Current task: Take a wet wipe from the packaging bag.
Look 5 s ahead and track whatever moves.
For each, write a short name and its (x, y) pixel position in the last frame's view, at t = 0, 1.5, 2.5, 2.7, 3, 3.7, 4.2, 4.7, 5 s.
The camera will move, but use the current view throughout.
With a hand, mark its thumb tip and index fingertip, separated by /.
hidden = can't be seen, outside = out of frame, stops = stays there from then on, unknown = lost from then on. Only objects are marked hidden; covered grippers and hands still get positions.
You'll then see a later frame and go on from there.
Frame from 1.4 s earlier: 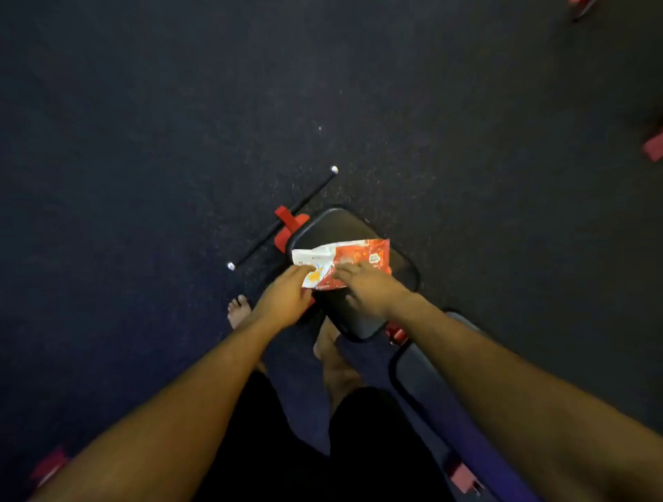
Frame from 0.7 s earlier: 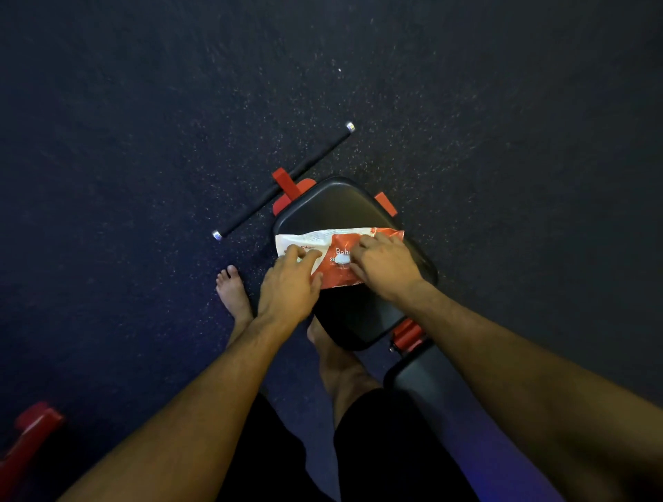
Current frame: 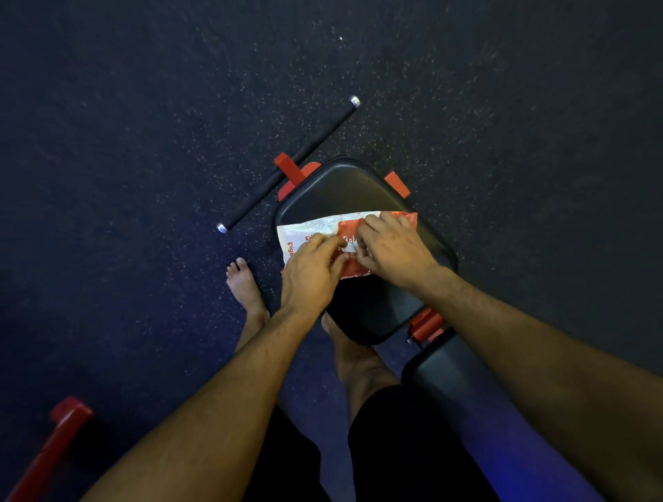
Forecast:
orange and white wet wipe pack: (347, 244) (352, 247) (355, 247) (355, 247) (356, 248) (369, 254) (367, 254) (362, 257) (356, 251)
left hand: (346, 254)/(342, 241) (347, 250)/(346, 239) (355, 250)/(355, 242) (349, 251)/(354, 237) (355, 257)/(362, 235) (359, 263)/(369, 244) (359, 257)/(362, 245) (347, 253)/(357, 240) (343, 256)/(352, 239)
right hand: (359, 245)/(366, 240) (362, 252)/(366, 246) (377, 264)/(370, 247) (376, 249)/(364, 241) (364, 246)/(362, 235) (379, 273)/(377, 262) (371, 263)/(366, 249) (374, 256)/(377, 256) (360, 270)/(359, 252)

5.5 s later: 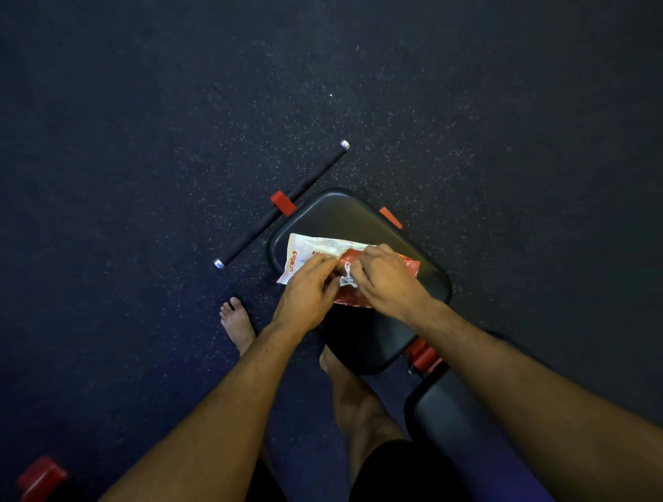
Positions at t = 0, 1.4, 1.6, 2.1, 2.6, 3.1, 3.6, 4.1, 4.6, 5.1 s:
orange and white wet wipe pack: (348, 271) (345, 274) (345, 274) (345, 274) (345, 272) (347, 273) (352, 277) (355, 277) (359, 276) (363, 269)
white wet wipe: (348, 279) (356, 290) (356, 290) (355, 290) (351, 289) (351, 289) (354, 294) (359, 300) (362, 294) (367, 283)
left hand: (337, 281)/(343, 272) (344, 287)/(340, 280) (345, 286)/(341, 276) (342, 287)/(340, 276) (342, 289)/(341, 276) (343, 285)/(341, 275) (351, 292)/(356, 284) (359, 279)/(354, 292) (348, 296)/(351, 287) (359, 296)/(361, 286)
right hand: (350, 264)/(358, 281) (348, 272)/(349, 273) (349, 270)/(350, 272) (351, 273)/(354, 275) (348, 275)/(353, 273) (350, 274)/(355, 277) (361, 278)/(366, 276) (366, 279)/(365, 280) (363, 272)/(361, 271) (375, 276)/(376, 272)

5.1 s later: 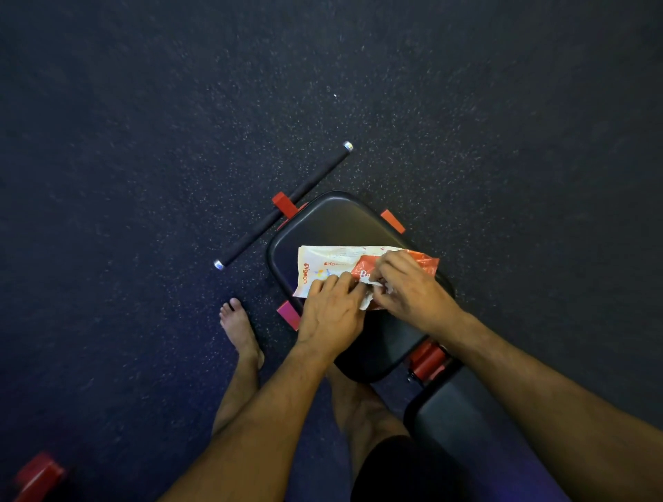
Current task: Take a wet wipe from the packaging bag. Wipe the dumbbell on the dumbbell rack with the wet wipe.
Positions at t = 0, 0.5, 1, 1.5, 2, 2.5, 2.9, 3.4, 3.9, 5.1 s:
orange and white wet wipe pack: (365, 276) (364, 274) (364, 276) (363, 274) (358, 270) (362, 269) (363, 267) (358, 272) stops
white wet wipe: (368, 291) (367, 284) (374, 281) (374, 279) (366, 276) (364, 274) (362, 271) (385, 259) (404, 297) hidden
left hand: (360, 303)/(362, 293) (371, 308)/(361, 291) (375, 302)/(367, 284) (364, 289)/(357, 289) (367, 294)/(356, 301) (359, 301)/(359, 281) (369, 299)/(361, 287) (352, 298)/(357, 280) (374, 275)/(384, 277) unknown
right hand: (377, 284)/(377, 280) (372, 280)/(373, 280) (370, 280)/(376, 281) (370, 280)/(376, 280) (377, 282)/(382, 282) (364, 275)/(365, 271) (369, 277)/(368, 274) (398, 252)/(401, 257) (429, 288)/(424, 272) unknown

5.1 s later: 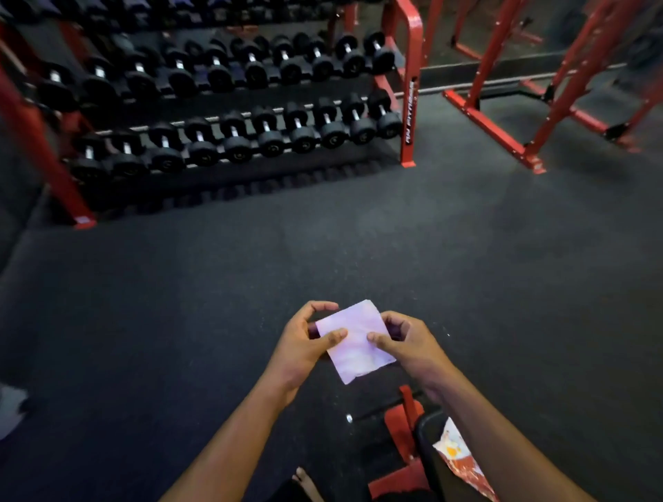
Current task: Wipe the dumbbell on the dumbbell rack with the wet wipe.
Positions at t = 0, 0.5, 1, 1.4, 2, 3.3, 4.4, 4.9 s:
white wet wipe: (356, 341) (293, 277) (310, 178) (306, 124) (327, 69) (373, 7) outside outside
left hand: (343, 331)/(334, 309) (272, 281)/(280, 272) (282, 169)/(297, 169) (296, 123)/(296, 113) (319, 60)/(323, 52) (370, 8)/(370, 4) outside outside
right hand: (364, 332)/(363, 327) (306, 276)/(299, 267) (322, 183)/(311, 170) (315, 117)/(311, 117) (331, 64)/(329, 63) (375, 7)/(376, 1) outside outside

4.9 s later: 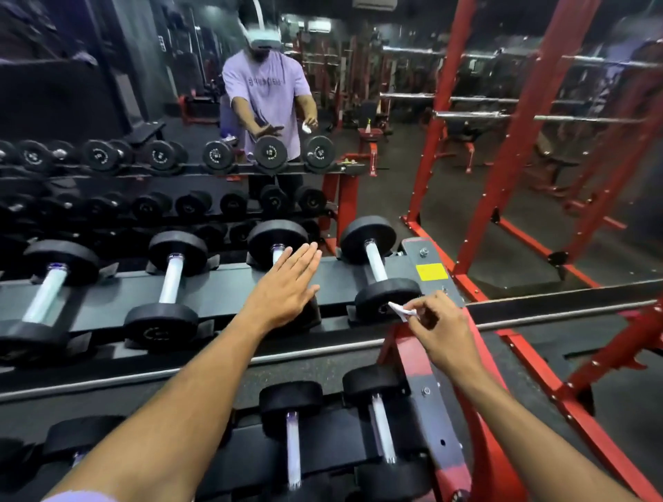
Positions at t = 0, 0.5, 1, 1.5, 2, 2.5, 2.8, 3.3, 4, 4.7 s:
white wet wipe: (402, 311) (370, 241) (370, 246) (375, 270) (373, 264) (369, 251) (385, 245) (377, 244) (389, 273) (388, 274)
left hand: (313, 284)/(311, 253) (305, 279)/(303, 257) (305, 279)/(302, 254) (299, 282)/(297, 258) stops
right hand: (413, 321)/(406, 313) (377, 248)/(372, 245) (372, 254)/(369, 254) (379, 277)/(375, 273) (375, 272)/(376, 270) (368, 257)/(368, 256) (383, 252)/(382, 251) (375, 242)/(375, 245) (390, 274)/(391, 280) (389, 275)/(391, 279)

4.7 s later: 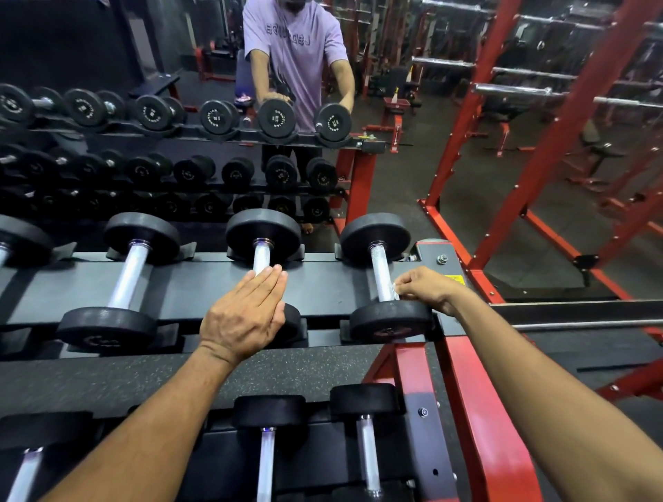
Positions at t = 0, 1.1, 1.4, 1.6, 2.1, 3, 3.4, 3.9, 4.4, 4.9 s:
white wet wipe: (396, 291) (372, 276) (372, 285) (370, 293) (371, 288) (376, 283) (369, 278) (391, 261) (380, 292) (390, 268)
left hand: (278, 298)/(278, 268) (273, 320)/(293, 296) (274, 318)/(288, 295) stops
right hand: (396, 292)/(398, 298) (376, 270)/(366, 267) (390, 297)/(380, 304) (387, 291)/(385, 298) (380, 286)/(382, 292) (395, 268)/(393, 269) (384, 267)/(380, 263) (392, 264)/(396, 259) (388, 271)/(378, 293) (393, 267)/(377, 267)

